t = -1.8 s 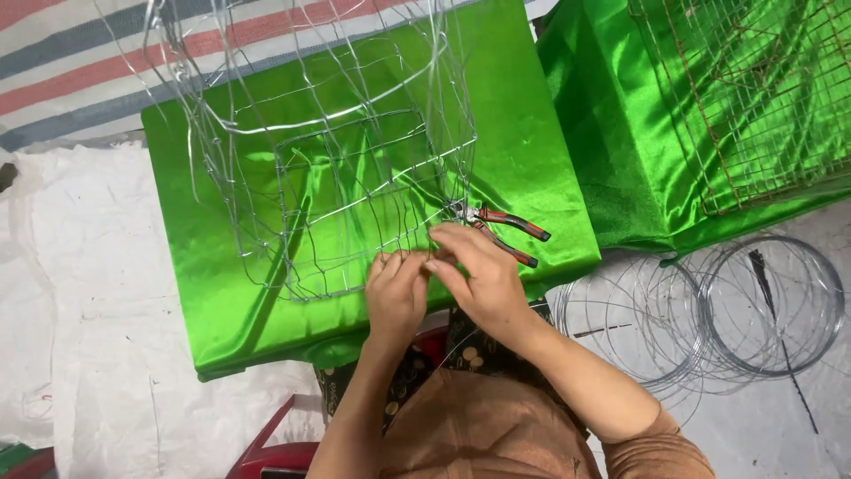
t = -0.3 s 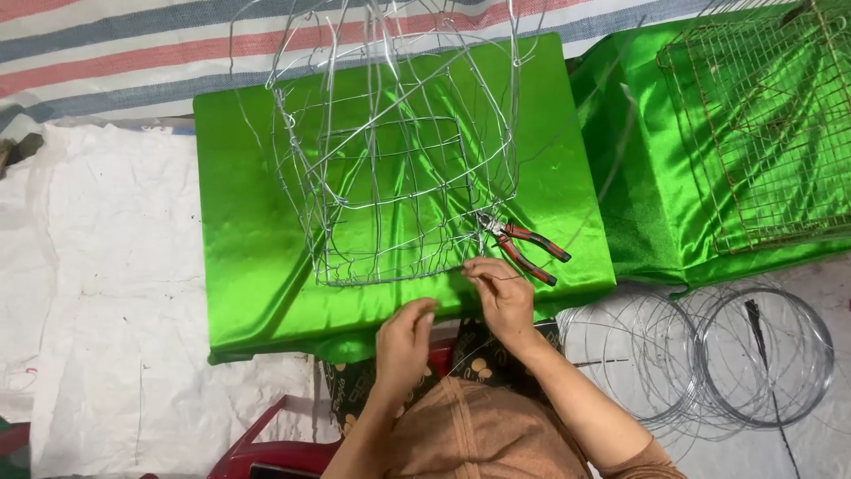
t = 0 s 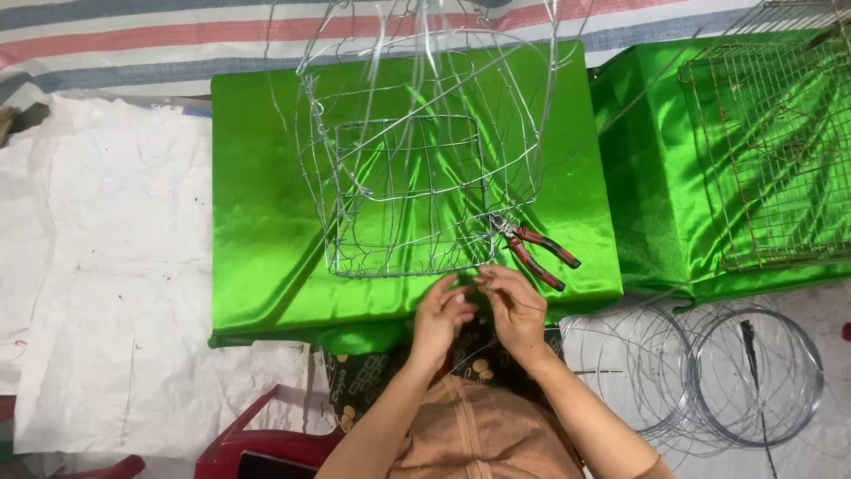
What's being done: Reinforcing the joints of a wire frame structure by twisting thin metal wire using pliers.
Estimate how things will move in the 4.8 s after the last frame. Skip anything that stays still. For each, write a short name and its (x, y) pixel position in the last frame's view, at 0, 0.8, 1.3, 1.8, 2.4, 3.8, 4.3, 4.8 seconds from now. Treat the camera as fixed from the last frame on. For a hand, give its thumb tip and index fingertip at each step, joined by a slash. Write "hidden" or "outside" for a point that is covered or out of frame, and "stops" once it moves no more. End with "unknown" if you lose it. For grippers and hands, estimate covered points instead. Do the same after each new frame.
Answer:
silver wire cage frame: (415, 146) (420, 143) (413, 137) (401, 133) (398, 137) (404, 142) (405, 146) (412, 146)
long thin wire strand: (476, 283) (470, 295) (464, 329) (469, 325) (459, 336) (446, 336) (497, 317) (520, 300)
left hand: (459, 295)/(455, 276) (461, 283)/(464, 274) (455, 269)/(457, 267) (451, 280)/(451, 272) (444, 292)/(447, 272) (432, 290)/(437, 279) (423, 294)/(422, 280) (419, 283)/(411, 278)
right hand: (485, 281)/(484, 288) (474, 312)/(470, 325) (485, 323)/(470, 316) (476, 294)/(473, 278) (473, 313)/(467, 292) (437, 360)/(434, 328) (459, 305)/(444, 292) (456, 291)/(441, 280)

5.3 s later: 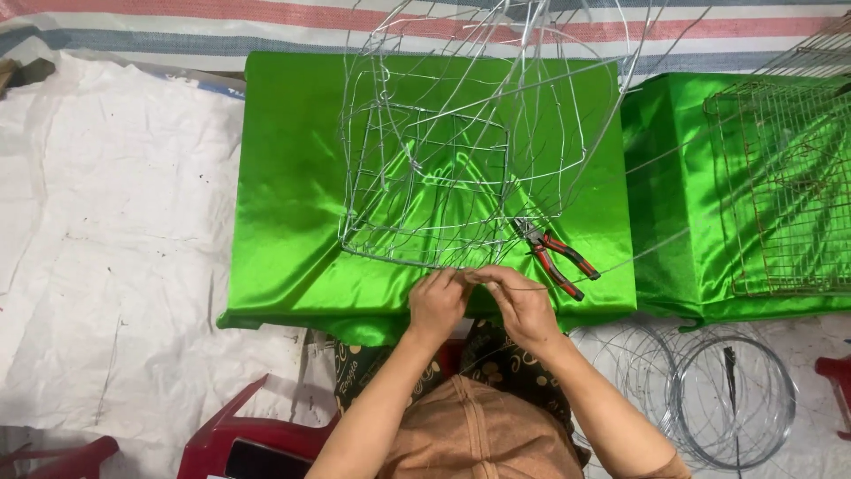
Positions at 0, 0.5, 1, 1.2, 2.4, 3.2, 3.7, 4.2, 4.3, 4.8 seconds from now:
silver wire cage frame: (465, 144) (459, 149) (458, 149) (452, 146) (450, 136) (448, 140) (435, 144) (433, 144) (433, 147) (476, 166)
long thin wire strand: (532, 289) (531, 280) (536, 284) (577, 305) (493, 297) (487, 275) (476, 290) (470, 282) (469, 281) (486, 287)
left hand: (460, 284)/(459, 289) (459, 279)/(462, 285) (480, 293)/(483, 292) (492, 297)/(498, 294) (498, 326)/(493, 326) (497, 305)/(484, 275) (472, 310)/(462, 279) (468, 301)/(463, 277) (465, 290)/(465, 277) (477, 289)/(477, 287)
right hand: (485, 280)/(473, 270) (510, 278)/(498, 275) (501, 290)/(502, 271) (583, 267)/(656, 270) (496, 256)/(492, 253) (474, 276)/(477, 259) (476, 267)/(475, 265) (473, 271)/(479, 269) (473, 274)/(479, 271) (499, 298)/(495, 284)

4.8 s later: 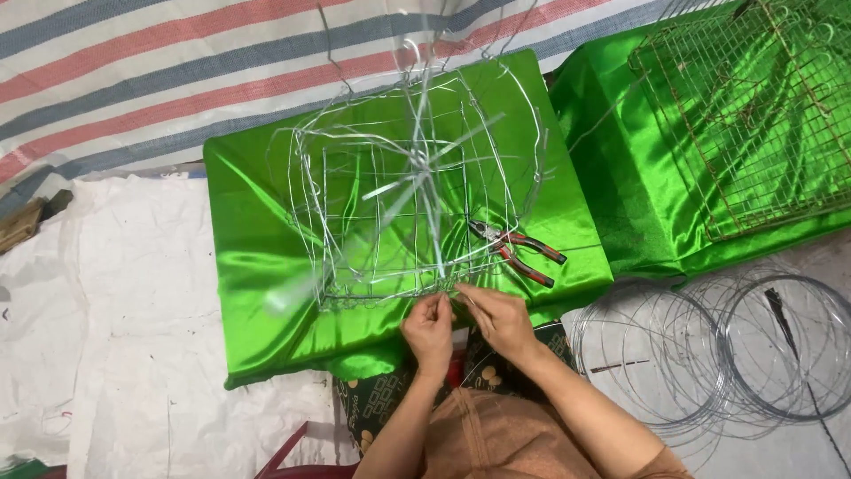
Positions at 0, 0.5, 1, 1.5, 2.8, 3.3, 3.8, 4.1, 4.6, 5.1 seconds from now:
silver wire cage frame: (410, 186) (361, 182) (365, 175) (360, 175) (331, 177) (363, 153) (342, 181) (349, 178) (355, 172) (347, 174)
long thin wire strand: (449, 295) (438, 300) (452, 292) (459, 291) (467, 295) (452, 288) (447, 286) (450, 289) (454, 279) (450, 273)
left hand: (446, 298)/(446, 296) (442, 311)/(444, 308) (455, 299)/(455, 301) (453, 292)/(451, 297) (450, 271)/(431, 274) (447, 252)/(435, 254) (450, 261)/(434, 265) (452, 261)/(432, 267) (446, 266)/(431, 273) (447, 278)/(437, 279)
right hand: (460, 304)/(452, 291) (439, 296)/(439, 297) (452, 281)/(463, 293) (461, 292)/(472, 305) (471, 310)/(486, 324) (457, 296)/(447, 290) (459, 294)/(452, 281) (458, 293)/(453, 283) (474, 299)/(458, 275) (469, 282)/(443, 262)

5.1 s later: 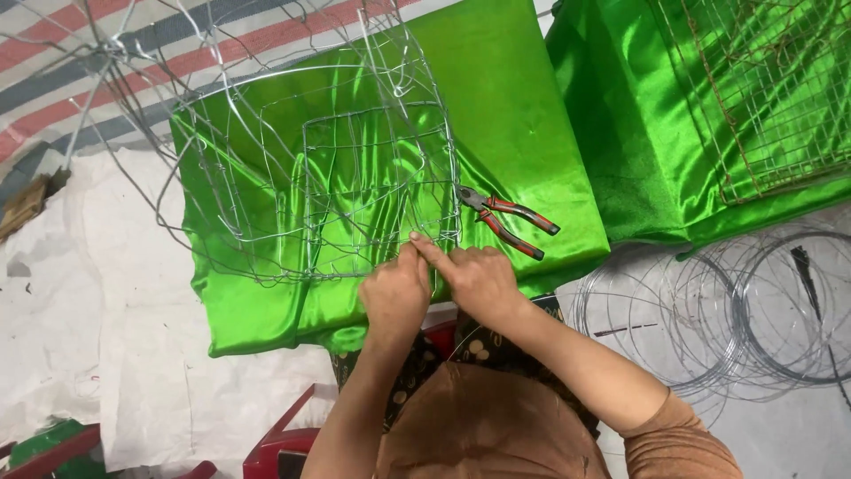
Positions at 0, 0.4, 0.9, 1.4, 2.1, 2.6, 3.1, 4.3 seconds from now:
silver wire cage frame: (306, 146) (324, 148) (323, 138) (337, 140) (354, 137) (357, 126) (361, 138) (339, 139)
long thin wire strand: (425, 253) (427, 254) (426, 259) (445, 299) (372, 260) (419, 254) (416, 290) (404, 254)
left hand: (425, 256)/(416, 257) (428, 264)/(418, 256) (423, 255)/(415, 256) (428, 251)/(420, 238) (432, 266)/(423, 271) (432, 254)/(426, 263) (420, 272)/(425, 265) (418, 254)/(385, 228)
right hand: (447, 261)/(417, 241) (447, 258)/(422, 244) (440, 285)/(424, 262) (446, 311)/(442, 332) (378, 242)/(354, 240) (408, 287)/(389, 273) (414, 258)/(402, 248) (417, 270)/(414, 266)

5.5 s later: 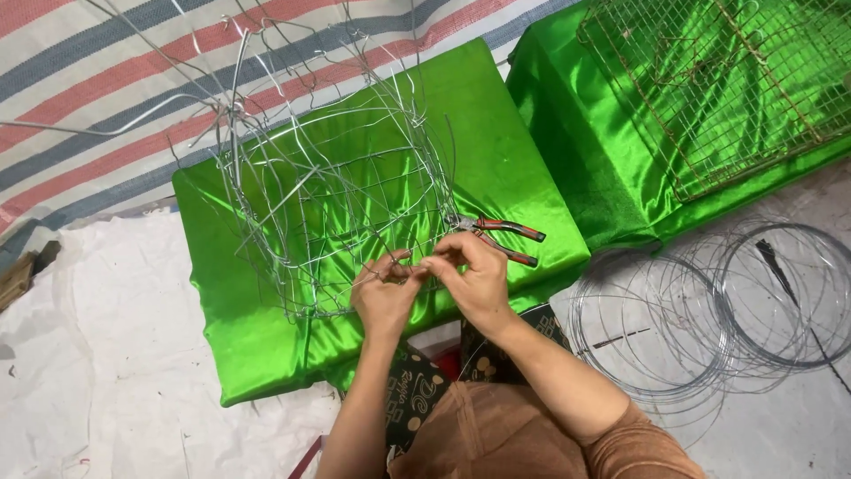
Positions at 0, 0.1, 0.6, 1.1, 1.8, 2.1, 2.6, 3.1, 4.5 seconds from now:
silver wire cage frame: (332, 186) (327, 185) (304, 168) (298, 172) (309, 188) (312, 189) stops
red and black pliers: (495, 232) (495, 232) (495, 232) (501, 233) (451, 303) stops
long thin wire strand: (415, 269) (434, 261) (417, 252) (400, 252) (410, 262) stops
left hand: (427, 268)/(409, 257) (429, 267)/(410, 254) (421, 251)/(402, 240) (406, 249)/(389, 247) (420, 254)/(401, 247) (420, 255)/(401, 247) (417, 263)/(401, 259) (419, 260)/(405, 257) (415, 254)/(410, 254)
right hand: (421, 257)/(437, 253) (439, 260)/(448, 255) (459, 257)/(464, 248) (510, 260)/(522, 252) (464, 344)/(432, 320) (463, 340)/(419, 315) (470, 322)/(440, 316) (462, 323)/(446, 326) (465, 339)/(438, 329)

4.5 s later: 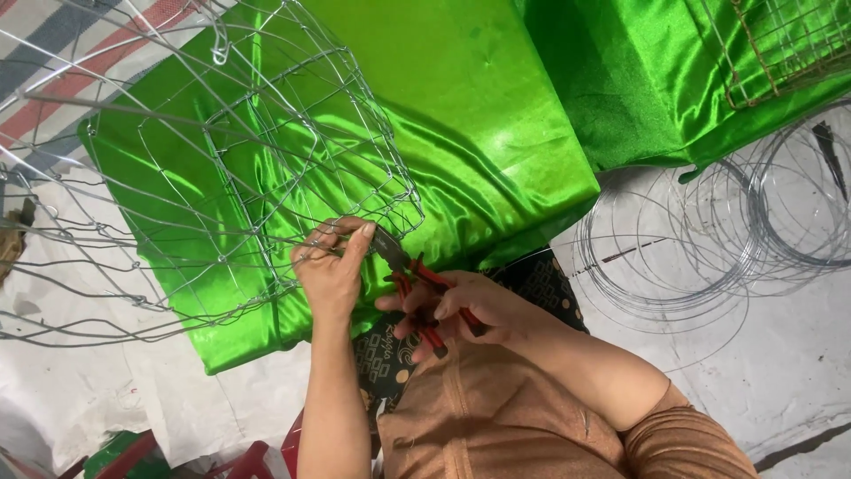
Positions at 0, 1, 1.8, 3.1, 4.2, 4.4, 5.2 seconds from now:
silver wire cage frame: (206, 166) (209, 165) (197, 156) (230, 150) (243, 143) stops
red and black pliers: (416, 282) (414, 284) (458, 272) (479, 179) stops
long thin wire strand: (368, 229) (368, 230) (342, 214) (369, 218) (386, 236) (386, 238) (380, 227)
left hand: (369, 221)/(363, 220) (371, 224)/(366, 221) (343, 209)/(326, 205) (314, 199)/(284, 179) (392, 244)/(362, 229) (387, 248)/(365, 238) (381, 240)/(365, 236)
right hand: (439, 320)/(405, 311) (425, 312)/(409, 313) (456, 318)/(447, 302) (413, 208)/(405, 209) (398, 231)/(404, 238) (399, 231)/(395, 225) (395, 231)/(390, 216)

